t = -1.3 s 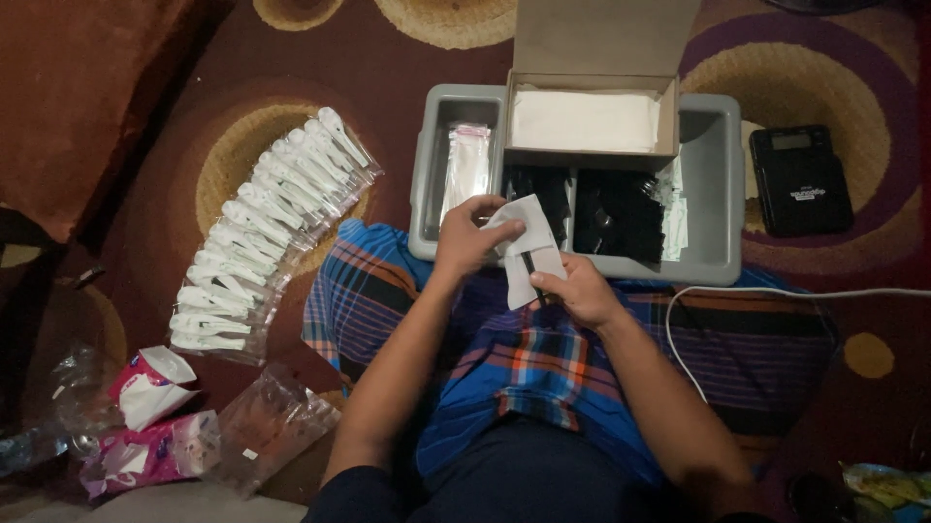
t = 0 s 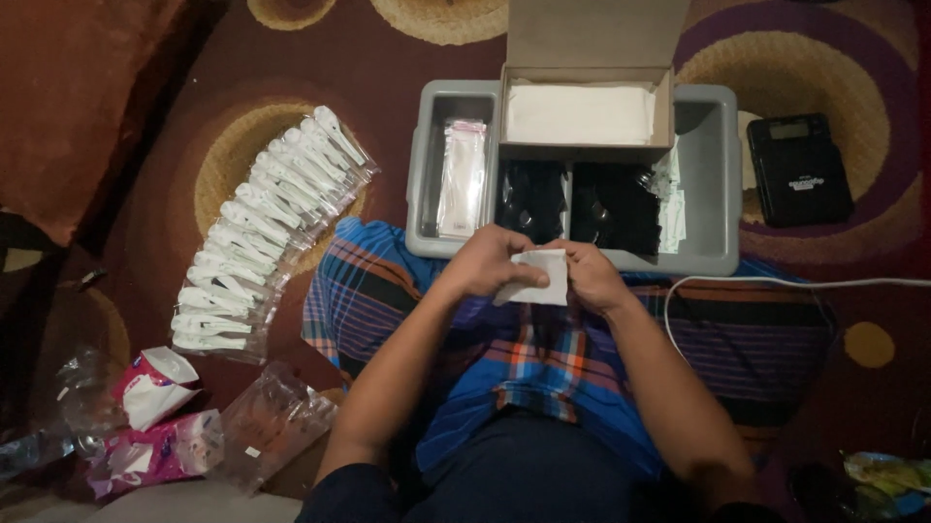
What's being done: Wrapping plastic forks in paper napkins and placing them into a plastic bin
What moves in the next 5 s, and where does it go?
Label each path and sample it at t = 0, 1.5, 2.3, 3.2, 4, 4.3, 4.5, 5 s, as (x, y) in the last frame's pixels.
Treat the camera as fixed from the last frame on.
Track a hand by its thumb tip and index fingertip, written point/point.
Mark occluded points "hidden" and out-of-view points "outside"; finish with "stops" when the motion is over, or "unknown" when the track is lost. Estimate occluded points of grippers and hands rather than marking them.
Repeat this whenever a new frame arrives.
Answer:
black plastic cutlery in white paper napkin: (535, 276) (539, 264) (538, 259) (553, 262) (561, 251) (561, 251) (571, 246) (583, 239)
left hand: (545, 284)/(537, 267) (516, 245)/(520, 225) (505, 229)/(513, 226) (555, 261)/(553, 243) (560, 272)/(557, 249) (542, 275)/(536, 241) (550, 284)/(545, 267) (560, 279)/(552, 270)
right hand: (551, 248)/(537, 253) (558, 240)/(558, 244) (557, 238)/(558, 241) (558, 236)/(551, 240) (563, 237)/(562, 235) (571, 230)/(572, 226) (585, 221)/(584, 214) (601, 208)/(596, 202)

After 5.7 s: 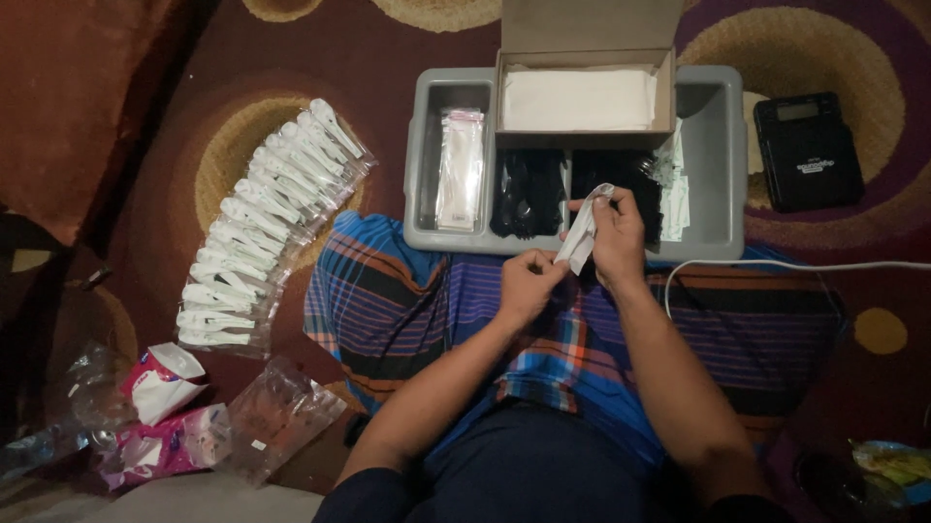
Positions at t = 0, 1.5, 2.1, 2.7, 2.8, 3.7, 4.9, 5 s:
left hand: (567, 264)/(552, 278) (565, 256)/(559, 254) (554, 252)/(555, 240) (567, 262)/(557, 254) (566, 259)/(559, 257) (568, 266)/(566, 262) stops

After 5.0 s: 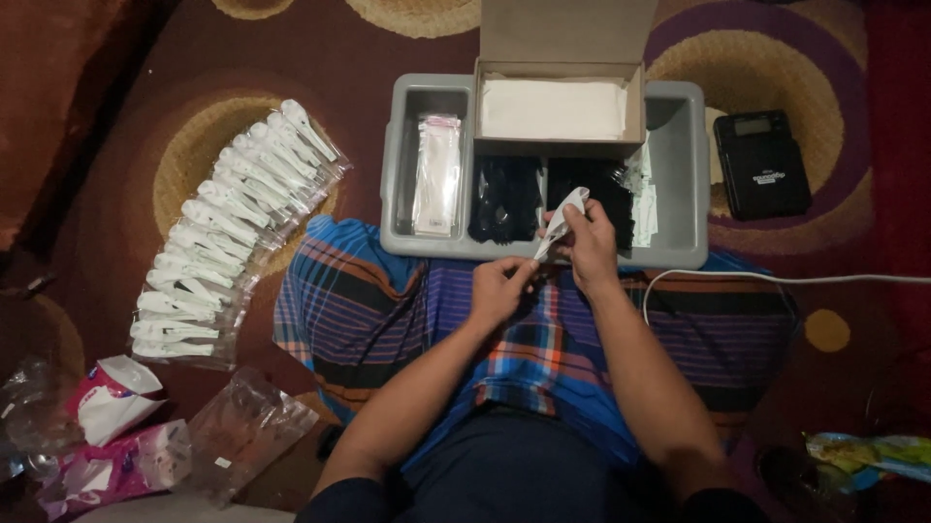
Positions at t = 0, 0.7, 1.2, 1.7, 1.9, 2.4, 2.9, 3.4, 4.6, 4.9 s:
black plastic cutlery in white paper napkin: (560, 222) (559, 225) (562, 225) (559, 224) (558, 223) (552, 218) (491, 181) (361, 156) (377, 162) (452, 175)
clear plastic sleeve: hidden hidden hidden hidden hidden hidden hidden hidden (427, 201) (498, 244)
left hand: (534, 263)/(536, 268) (530, 265)/(533, 276) (532, 269)/(537, 276) (530, 268)/(536, 275) (529, 267)/(535, 273) (525, 264)/(533, 272) (479, 233)/(490, 241) (365, 217)/(378, 221) (381, 220)/(392, 225) (437, 230)/(447, 240)
right hand: (572, 206)/(573, 205) (574, 203)/(565, 210) (575, 206)/(563, 211) (573, 206)/(565, 214) (576, 210)/(569, 212) (580, 207)/(567, 204) (551, 221)/(543, 211) (437, 217)/(439, 202) (444, 205)/(446, 172) (522, 236)/(530, 205)

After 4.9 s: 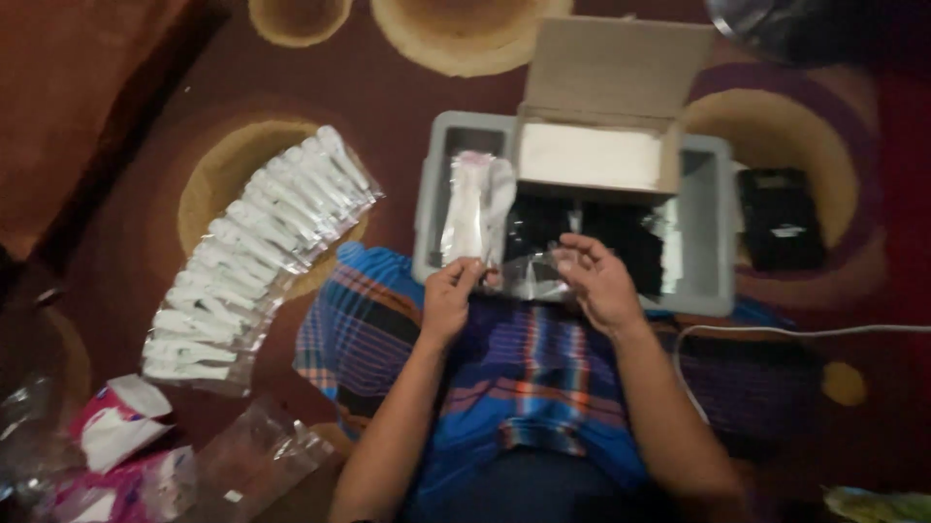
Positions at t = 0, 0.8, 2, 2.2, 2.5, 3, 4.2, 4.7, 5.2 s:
black plastic cutlery in white paper napkin: (499, 208) (568, 253) (557, 249) (562, 248) (580, 261) (591, 280) stops
clear plastic sleeve: (535, 275) (590, 287) (611, 246) (607, 254) (621, 255) (607, 263) (601, 275) stops
left hand: (482, 261)/(491, 271) (542, 295)/(543, 305) (538, 293)/(543, 301) (540, 294)/(544, 302) (550, 305)/(552, 314) (560, 318)/(557, 316) (554, 313)/(554, 310) (583, 322)/(575, 299) (574, 324)/(570, 315)
right hand: (560, 267)/(566, 237) (622, 278)/(617, 259) (624, 281)/(635, 255) (617, 286)/(628, 261) (622, 277)/(613, 268) (616, 269)/(604, 279) (604, 272)/(610, 281) stops

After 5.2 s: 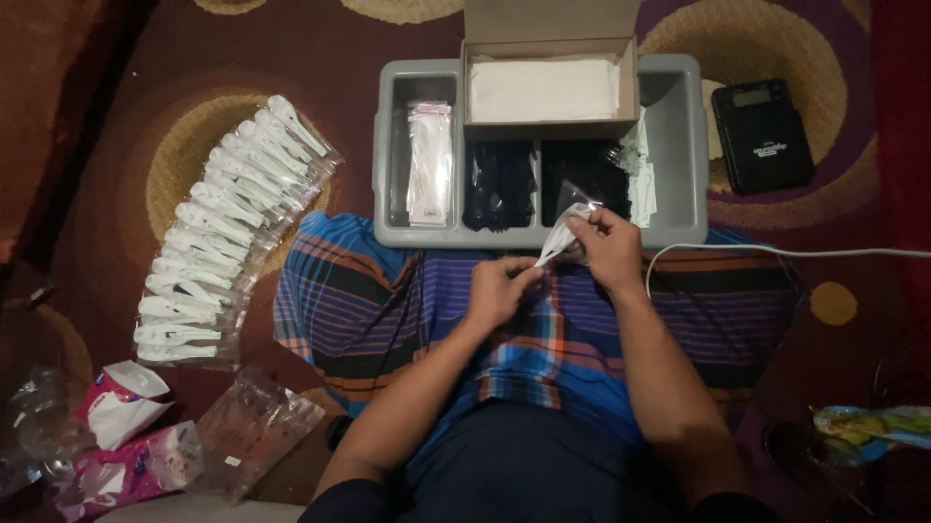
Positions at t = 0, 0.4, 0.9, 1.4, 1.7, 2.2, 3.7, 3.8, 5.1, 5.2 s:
black plastic cutlery in white paper napkin: (561, 234) (560, 234) (531, 223) (556, 250) (555, 248) (555, 250) (545, 227) (545, 227) (544, 217) (550, 216)
clear plastic sleeve: (573, 221) (574, 221) (590, 199) (599, 197) (595, 198) (594, 197) (566, 198) (566, 197) (560, 187) (566, 187)
left hand: (542, 274)/(539, 265) (537, 274)/(540, 271) (512, 264)/(514, 262) (526, 287)/(528, 283) (525, 284)/(527, 282) (525, 285)/(528, 278) (521, 267)/(525, 264) (522, 267)/(524, 264) (528, 261)/(533, 273) (525, 259)/(532, 274)
right hand: (569, 220)/(577, 228) (564, 223)/(574, 226) (593, 211)/(594, 202) (598, 205)/(614, 193) (593, 208)/(608, 193) (593, 210)/(609, 195) (554, 234)/(584, 183) (550, 234)/(587, 179) (532, 241)/(533, 237) (540, 237)/(540, 233)

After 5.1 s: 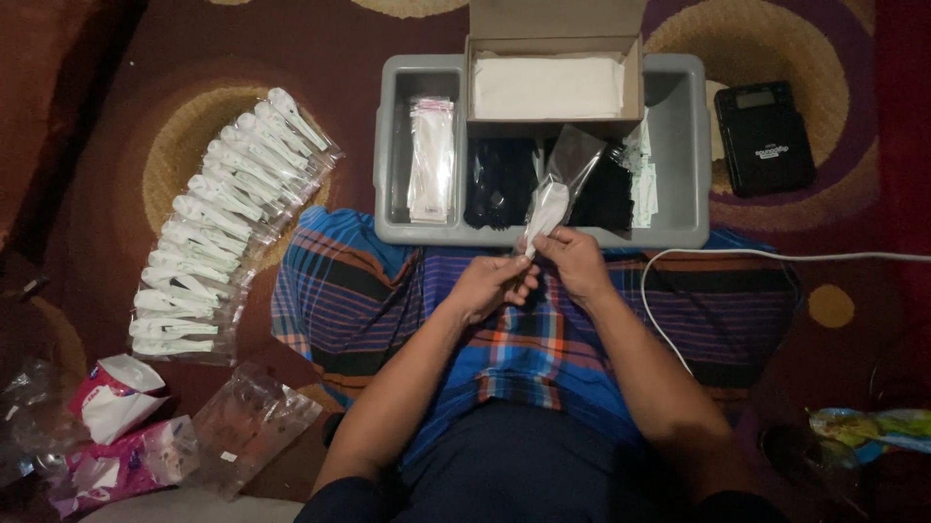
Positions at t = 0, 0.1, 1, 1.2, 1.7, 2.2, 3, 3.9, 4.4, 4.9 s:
black plastic cutlery in white paper napkin: (545, 214) (552, 212) (564, 205) (559, 202) (574, 190) (558, 186) (548, 178) (522, 194) (489, 202) (488, 205)
clear plastic sleeve: (563, 183) (569, 183) (584, 183) (578, 181) (582, 182) (557, 190) (545, 190) (523, 216) (500, 233) (498, 235)
left hand: (529, 258)/(534, 270) (526, 256)/(533, 271) (535, 255)/(530, 247) (528, 254)/(525, 249) (528, 260)/(511, 241) (528, 257)/(511, 234) (528, 255)/(508, 234) (504, 235)/(505, 226) (497, 234)/(492, 224) (494, 238)/(486, 229)
right hand: (534, 237)/(534, 233) (541, 233)/(542, 230) (548, 217)/(548, 216) (537, 226)/(539, 222) (543, 228)/(546, 222) (531, 245)/(535, 234) (525, 246)/(526, 243) (516, 269)/(518, 261) (514, 311)/(516, 311) (514, 303)/(518, 314)

